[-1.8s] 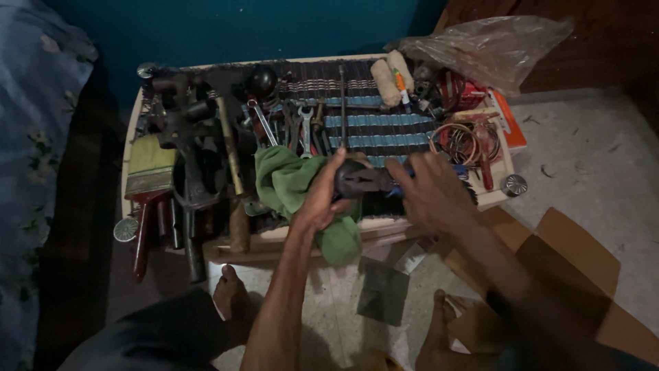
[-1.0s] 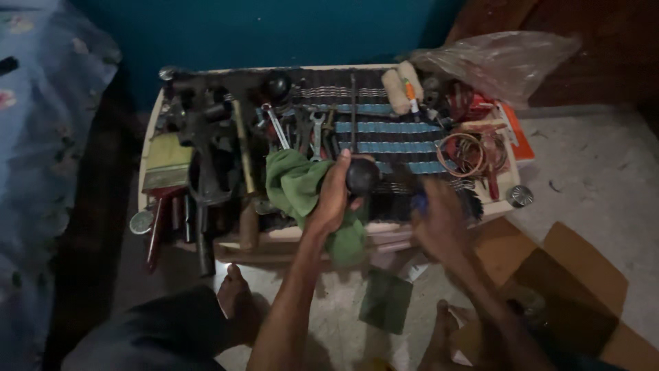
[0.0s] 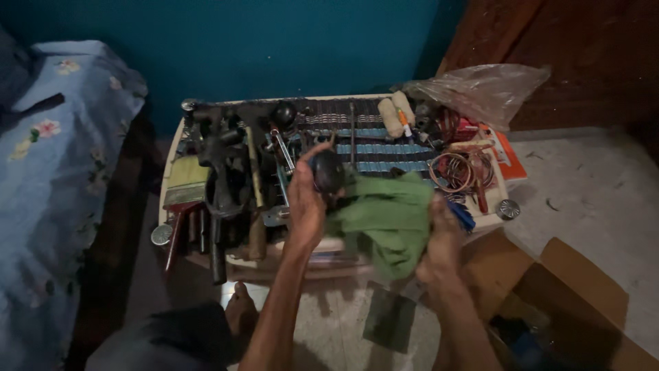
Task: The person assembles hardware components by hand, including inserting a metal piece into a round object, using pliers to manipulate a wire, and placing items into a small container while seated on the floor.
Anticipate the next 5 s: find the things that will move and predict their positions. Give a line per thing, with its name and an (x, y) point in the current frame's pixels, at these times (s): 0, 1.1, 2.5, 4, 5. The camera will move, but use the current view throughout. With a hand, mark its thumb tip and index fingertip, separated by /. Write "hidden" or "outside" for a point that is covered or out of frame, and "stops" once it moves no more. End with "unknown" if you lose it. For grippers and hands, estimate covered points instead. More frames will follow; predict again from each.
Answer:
blue-handled pliers: (456, 211) (456, 211) (456, 211) (456, 211) (431, 197)
green cloth: (389, 218) (385, 225) (370, 204) (384, 209) (397, 214)
round black and chrome bell: (326, 171) (361, 195) (243, 109) (247, 114) (247, 114)
round black and chrome bell: (284, 112) (284, 112) (284, 112) (370, 156) (372, 144)
left hand: (303, 165)/(330, 149) (342, 187)/(353, 169) (299, 114)/(281, 96) (376, 155)/(365, 154) (370, 158)/(355, 140)
right hand: (440, 197)/(417, 189) (369, 223)/(385, 195) (397, 186)/(393, 185) (386, 190)/(397, 177) (429, 213)/(443, 187)

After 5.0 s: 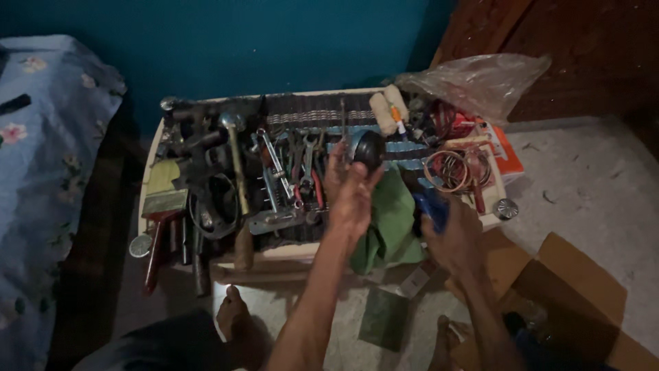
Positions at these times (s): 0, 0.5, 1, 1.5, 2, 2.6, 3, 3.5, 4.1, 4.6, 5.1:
blue-handled pliers: (428, 204) (435, 199) (436, 197) (444, 201) (432, 213) (434, 211) (451, 223) stops
green cloth: (389, 222) (389, 222) (389, 222) (389, 222) (389, 222) (389, 222) (387, 236) (405, 224) (379, 240) (380, 227) (375, 223)
round black and chrome bell: (366, 149) (390, 175) (395, 184) (398, 191) (396, 195) (390, 185) (391, 187) (370, 201) (368, 196) stops
left hand: (363, 166)/(347, 144) (373, 171)/(380, 161) (382, 175)/(392, 160) (377, 175)/(399, 165) (382, 177)/(404, 180) (386, 185)/(380, 159) (406, 206)/(388, 163) (393, 221)/(381, 178) (383, 216)/(363, 174) (385, 208)/(360, 167) (378, 203)/(362, 168)
right hand: (426, 221)/(442, 194) (439, 215)/(452, 188) (451, 224)/(449, 173) (467, 217)/(452, 173) (442, 238)/(450, 196) (430, 229)/(439, 195) (387, 228)/(402, 196) (406, 211)/(413, 191) (394, 210)/(396, 193) (389, 208)/(398, 186) (375, 202)/(382, 182)

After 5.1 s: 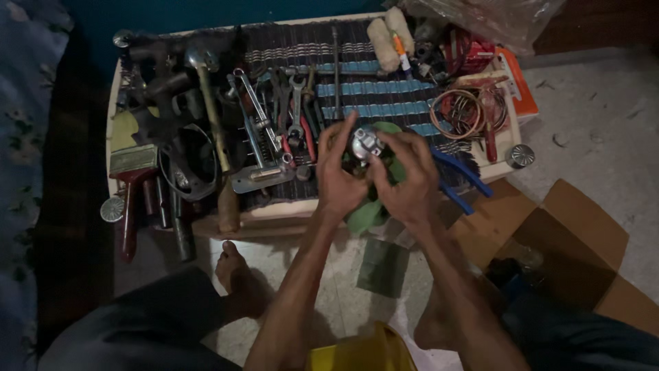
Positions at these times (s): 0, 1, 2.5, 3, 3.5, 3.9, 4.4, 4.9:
green cloth: (373, 185) (375, 193) (398, 176) (414, 174) (389, 187) (288, 239) (319, 239) (306, 246)
round black and chrome bell: (364, 147) (369, 147) (356, 151) (380, 161) (345, 146) (251, 162) (326, 189) (325, 183)
green plastic compartment box: (383, 268) (383, 268) (380, 268) (375, 263) (422, 261) (427, 175) (378, 149) (384, 147)
left hand: (377, 157)/(358, 116) (382, 163)/(363, 123) (370, 151)/(356, 131) (395, 159)/(380, 137) (365, 143)/(349, 128) (267, 161)/(263, 140) (341, 195)/(331, 171) (343, 194)/(334, 172)
right hand: (374, 157)/(382, 133) (392, 150)/(392, 136) (384, 293)/(388, 289) (373, 289)/(376, 283) (463, 279)/(445, 263) (454, 200)/(443, 182) (397, 181)/(410, 187) (401, 181)/(410, 191)

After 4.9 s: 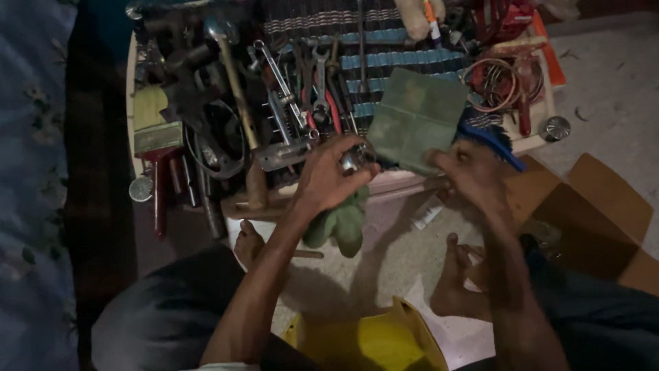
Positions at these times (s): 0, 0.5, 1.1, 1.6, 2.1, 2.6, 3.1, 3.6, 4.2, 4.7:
green cloth: (340, 224) (349, 219) (363, 220) (360, 214) (356, 210) (355, 212) (357, 210) (355, 210) (346, 212) (345, 213)
round black and chrome bell: (356, 159) (374, 174) (373, 171) stops
green plastic compartment box: (416, 121) (425, 115) (429, 114) (431, 109) (427, 107) (426, 109) (426, 108) (428, 106) (425, 107) (422, 108)
left hand: (375, 170)/(364, 147) (384, 187)/(393, 135) (387, 185)/(394, 139) (382, 185)/(395, 140) (378, 184)/(389, 140) (383, 181)/(390, 140) stops
right hand: (432, 157)/(440, 167) (424, 139)/(408, 122) (450, 171)/(444, 161) (449, 146)/(445, 132) (452, 150)/(449, 135) (457, 146)/(445, 134) (447, 137)/(446, 125) (440, 134)/(444, 123) (437, 131)/(438, 129) (434, 133)/(438, 130)

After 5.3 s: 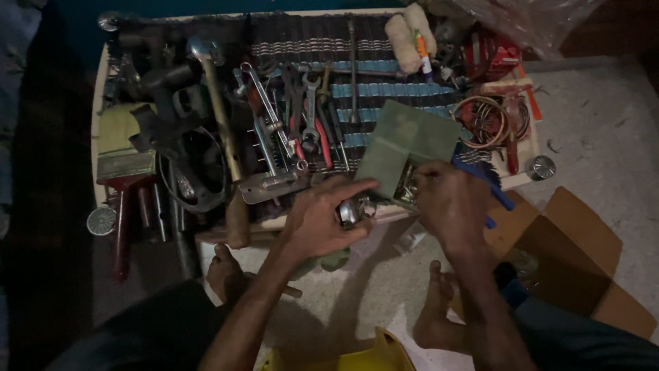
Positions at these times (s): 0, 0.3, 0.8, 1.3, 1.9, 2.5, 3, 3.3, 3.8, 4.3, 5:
green cloth: (326, 261) (323, 261) (326, 258) (323, 261) (321, 260) (319, 251) (314, 254) (317, 257) stops
round black and chrome bell: (354, 211) (353, 211) (355, 209) (352, 210) (351, 208) (336, 200) (338, 206) (340, 207) (342, 203) stops
left hand: (367, 225)/(374, 180) (369, 224)/(375, 179) (367, 224)/(375, 180) (366, 224)/(374, 181) (365, 224)/(374, 180) (350, 206)/(355, 191) (353, 197)/(361, 187) (353, 196)/(362, 186) (352, 197)/(361, 188) (352, 192)/(359, 184) (351, 183)/(360, 180)
right hand: (420, 178)/(421, 172) (422, 176)/(421, 167) (425, 176)/(424, 171) (417, 178)/(420, 173) (439, 185)/(442, 179) (376, 217)/(374, 202) (366, 213)/(358, 199) (368, 213)/(364, 199) (376, 215)/(369, 203) (376, 215)/(368, 204) (372, 211)/(369, 201)

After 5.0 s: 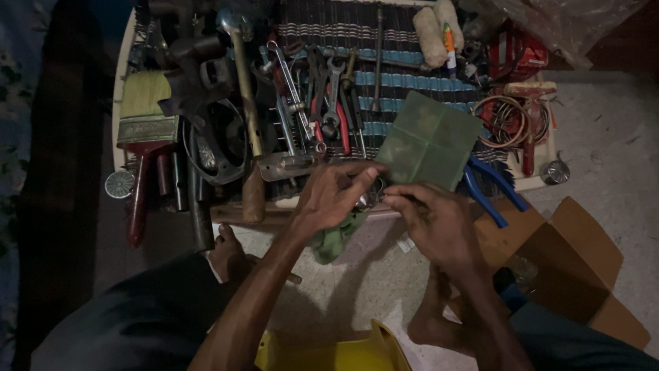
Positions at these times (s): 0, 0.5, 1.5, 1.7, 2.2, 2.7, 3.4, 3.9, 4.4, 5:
green cloth: (336, 240) (334, 240) (337, 241) (336, 240) (334, 240) (322, 247) (334, 236) stops
round black and chrome bell: (366, 193) (365, 192) (367, 192) (366, 193) (365, 192) (359, 186) (355, 181) stops
left hand: (375, 169)/(382, 168) (374, 168)/(382, 169) (371, 167)/(379, 168) (373, 168)/(380, 167) (374, 169)/(380, 168) (373, 213)/(365, 158) (365, 207)/(370, 162) stops
right hand: (394, 198)/(390, 188) (392, 200)/(388, 190) (389, 200)/(390, 197) (391, 200)/(390, 191) (394, 198)/(387, 187) (398, 193)/(392, 182) (390, 198)/(386, 185) (388, 200)/(384, 186) (381, 198)/(388, 195) (390, 193)/(388, 177)

